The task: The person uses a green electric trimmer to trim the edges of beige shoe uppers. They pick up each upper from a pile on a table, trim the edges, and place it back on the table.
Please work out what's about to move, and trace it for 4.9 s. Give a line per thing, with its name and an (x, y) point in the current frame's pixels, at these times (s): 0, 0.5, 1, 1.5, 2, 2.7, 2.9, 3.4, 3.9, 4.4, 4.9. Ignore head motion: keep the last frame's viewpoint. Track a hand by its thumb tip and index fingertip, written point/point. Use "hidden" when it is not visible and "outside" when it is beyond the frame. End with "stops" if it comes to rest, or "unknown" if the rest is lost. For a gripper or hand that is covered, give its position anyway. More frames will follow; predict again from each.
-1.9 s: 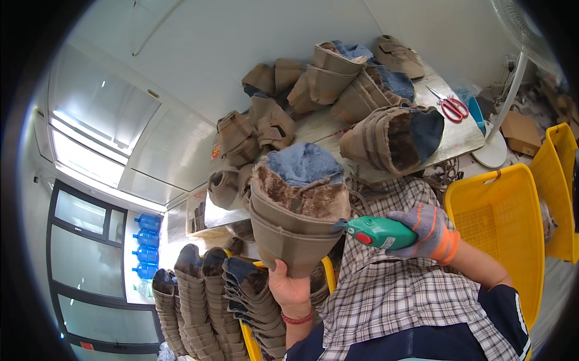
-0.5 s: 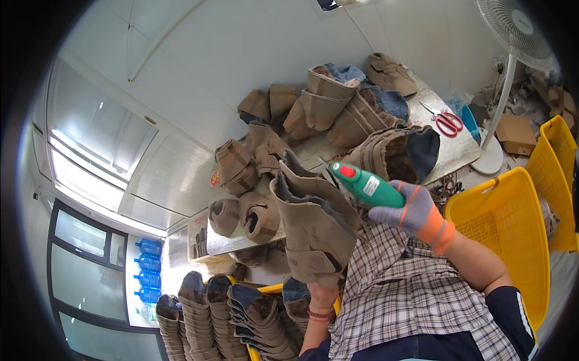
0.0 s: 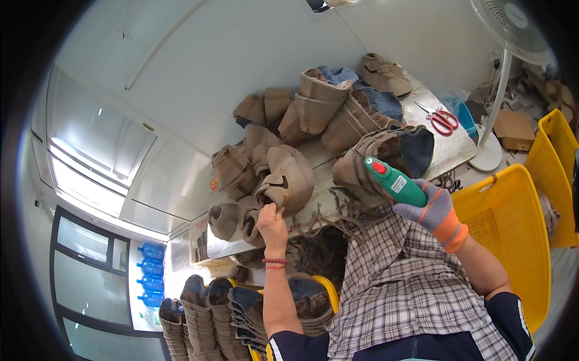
green electric trimmer: (396, 183) (400, 193) (397, 211) (397, 214) (382, 228) (364, 227) (363, 219) (366, 203) (397, 166) (444, 180) (455, 192)
beige shoe upper: (297, 173) (318, 166) (318, 166) (318, 166) (318, 166) (318, 166) (318, 166) (318, 166) (318, 166) (313, 174) (299, 182)
beige shoe upper: (283, 186) (259, 174) (285, 208) (305, 209) (304, 215) (278, 213) (273, 209) (296, 208) (258, 182) (274, 172) (274, 172)
bunch of beige trimmed strips: (333, 217) (333, 217) (333, 217) (333, 217) (333, 217) (333, 217) (333, 217) (333, 217) (333, 217) (333, 217) (350, 204)
left hand: (282, 209)/(276, 214) (247, 192)/(244, 186) (239, 221)/(246, 206) (255, 224)/(263, 212) (254, 231)/(261, 214) (298, 253)/(279, 236) (311, 246)/(302, 234) (330, 251)/(337, 235) (280, 226)/(278, 210) (313, 190)/(316, 180) (363, 206)/(344, 191)
right hand: (396, 210)/(404, 188) (401, 220)/(411, 191) (405, 227)/(415, 193) (409, 228)/(413, 195) (392, 241)/(398, 207) (372, 255)/(374, 213) (370, 250)/(372, 206) (369, 237)/(375, 200) (397, 197)/(405, 173) (442, 207)/(448, 192) (452, 217)/(456, 204)

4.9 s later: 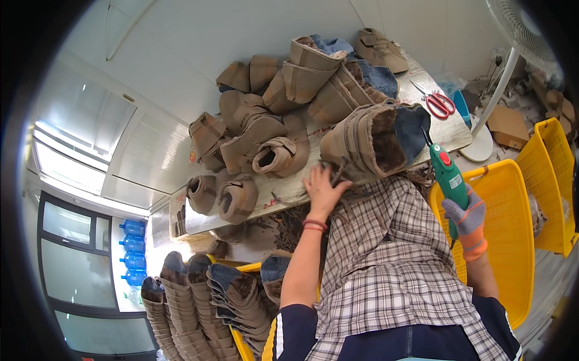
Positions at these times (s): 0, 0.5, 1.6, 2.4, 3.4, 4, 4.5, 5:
green electric trimmer: (449, 178) (457, 183) (447, 176) (412, 180) (393, 203) (376, 187) (376, 162) (389, 131)
beige shoe upper: (396, 137) (396, 137) (343, 136) (321, 165) (319, 148) (302, 133) (295, 108) (269, 97)
beige shoe upper: (360, 141) (360, 141) (330, 167) (304, 199) (310, 193) (296, 165) (289, 129) (245, 115)
beige shoe upper: (337, 144) (337, 144) (320, 192) (292, 225) (300, 227) (285, 209) (293, 189) (236, 169)
bunch of beige trimmed strips: (337, 180) (339, 211) hidden hidden hidden hidden hidden hidden
left hand: (347, 183)/(327, 167) (309, 233)/(310, 206) (288, 198)/(297, 182) (261, 221)/(268, 207) (274, 229)/(272, 206) (309, 234)/(293, 220) (319, 237)/(320, 225) (283, 213)/(272, 198)
right hand: (443, 203)/(449, 190) (450, 206)/(455, 194) (441, 201)/(448, 185) (419, 197)/(427, 164) (398, 221)/(408, 188) (377, 217)/(384, 179) (373, 197)/(383, 167) (386, 165)/(398, 144)

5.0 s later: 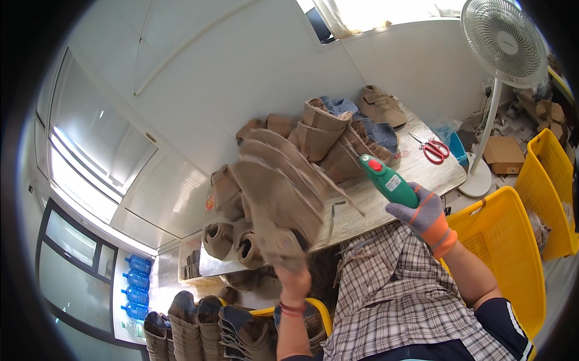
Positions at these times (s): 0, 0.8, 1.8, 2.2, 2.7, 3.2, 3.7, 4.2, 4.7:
green electric trimmer: (389, 181) (410, 199) (425, 213) (418, 218) (407, 227) (389, 230) (383, 213) (411, 191) (415, 203)
beige shoe upper: (280, 171) (221, 147) (345, 200) (350, 203) (341, 191) (327, 179) (305, 163) (277, 153) (257, 164)
beige shoe upper: (271, 212) (206, 153) (320, 232) (325, 234) (321, 239) (314, 235) (309, 214) (265, 184) (223, 166)
left hand: (300, 256)/(291, 242) (209, 162)/(200, 160) (291, 228)/(302, 217) (296, 230)/(306, 218) (292, 239)/(300, 223) (318, 255)/(300, 235) (333, 256)/(335, 247) (287, 228)/(273, 217) (218, 177)/(217, 169)
right hand: (387, 210)/(397, 192) (407, 222)/(416, 201) (430, 227)/(438, 199) (424, 233)/(432, 206) (414, 242)/(420, 211) (391, 255)/(397, 219) (383, 242)/(392, 211) (406, 219)/(415, 199) (411, 229)/(423, 201)

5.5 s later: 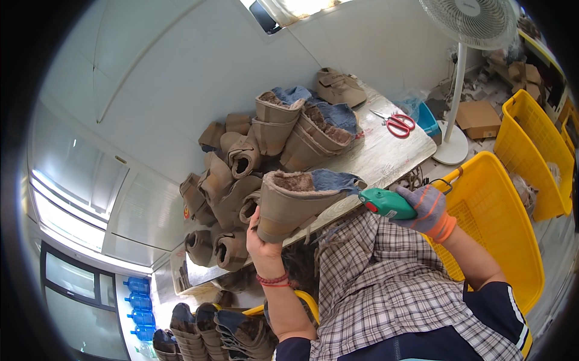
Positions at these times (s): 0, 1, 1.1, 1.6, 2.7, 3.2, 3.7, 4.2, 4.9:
green electric trimmer: (387, 203) (358, 211) (358, 211) (358, 197) (409, 172) (400, 171) (388, 184) (384, 193) (371, 206)
beige shoe upper: (296, 202) (285, 191) (285, 190) (285, 187) (239, 157) stops
beige shoe upper: (280, 105) (280, 105) (280, 105) (280, 105) (277, 106) (277, 102) (295, 178) (299, 179) (305, 181)
beige shoe upper: (272, 135) (272, 135) (272, 135) (272, 135) (271, 135) (271, 132) (269, 225) (274, 228) (280, 232)
left hand: (253, 212)/(260, 201) (283, 225)/(273, 206) (286, 225)/(276, 206) (319, 228)/(319, 217) (260, 147)/(266, 149) (254, 142)/(259, 132) (241, 225)/(248, 208) unknown
right hand: (394, 219)/(400, 188) (362, 238)/(366, 203) (361, 238)/(365, 202) (359, 227)/(366, 196) (407, 197)/(412, 183) (398, 195)/(406, 176) (395, 202)/(403, 168) (391, 211)/(397, 178) (382, 221)/(383, 186)

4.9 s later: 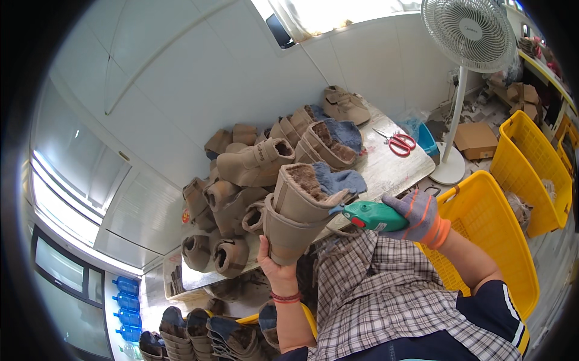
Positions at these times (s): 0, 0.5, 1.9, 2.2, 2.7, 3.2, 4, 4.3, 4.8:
green electric trimmer: (374, 216) (365, 217) (387, 181) (388, 189) (387, 205) (379, 209) (362, 219) (354, 217) (356, 205)
beige shoe upper: (312, 190) (291, 183) (212, 125) (231, 120) (260, 114) stops
beige shoe upper: (289, 235) (280, 234) (196, 142) (223, 160) (291, 202) (301, 205) (292, 196) (290, 193) (284, 185)
left hand: (260, 237)/(270, 221) (287, 252)/(269, 232) (212, 166)/(204, 164) (198, 169)/(202, 162) (249, 207)/(257, 198) (265, 209)/(272, 201) (264, 223)/(264, 205) (288, 229)/(276, 211) (315, 228)/(312, 217)
right hand: (384, 231)/(386, 198) (368, 242)/(372, 209) (385, 205)/(392, 188) (386, 214)/(395, 184) (391, 223)/(399, 192) (385, 227)/(392, 196) (368, 239)/(374, 206) (358, 242)/(361, 207) (358, 234)/(365, 202)

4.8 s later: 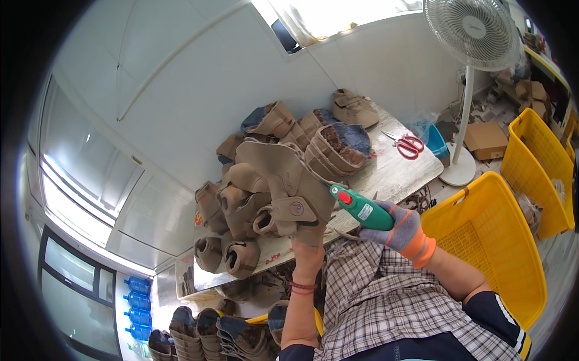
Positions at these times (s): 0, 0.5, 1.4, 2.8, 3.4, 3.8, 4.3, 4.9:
green electric trimmer: (362, 208) (369, 196) (421, 192) (394, 209) (395, 215) (386, 223) (370, 219) (378, 206)
beige shoe upper: (291, 190) (320, 204) (242, 155) stops
stack of beige shoe uppers: (337, 152) (337, 152) (334, 152) (300, 228) (314, 220) (314, 212) (311, 205) (309, 200)
left hand: (322, 231)/(319, 220) (335, 247)/(341, 232) (308, 172)/(309, 171) (267, 249)/(275, 237) (275, 244)/(284, 232) (281, 249)/(285, 233) (307, 259)/(291, 240) (333, 253)/(327, 243)
right hand: (363, 237)/(371, 205) (369, 222)/(376, 201) (417, 215)/(422, 203) (406, 220)/(406, 192) (404, 226)/(405, 200) (392, 238)/(396, 209) (371, 242)/(377, 211) (375, 233)/(388, 206)

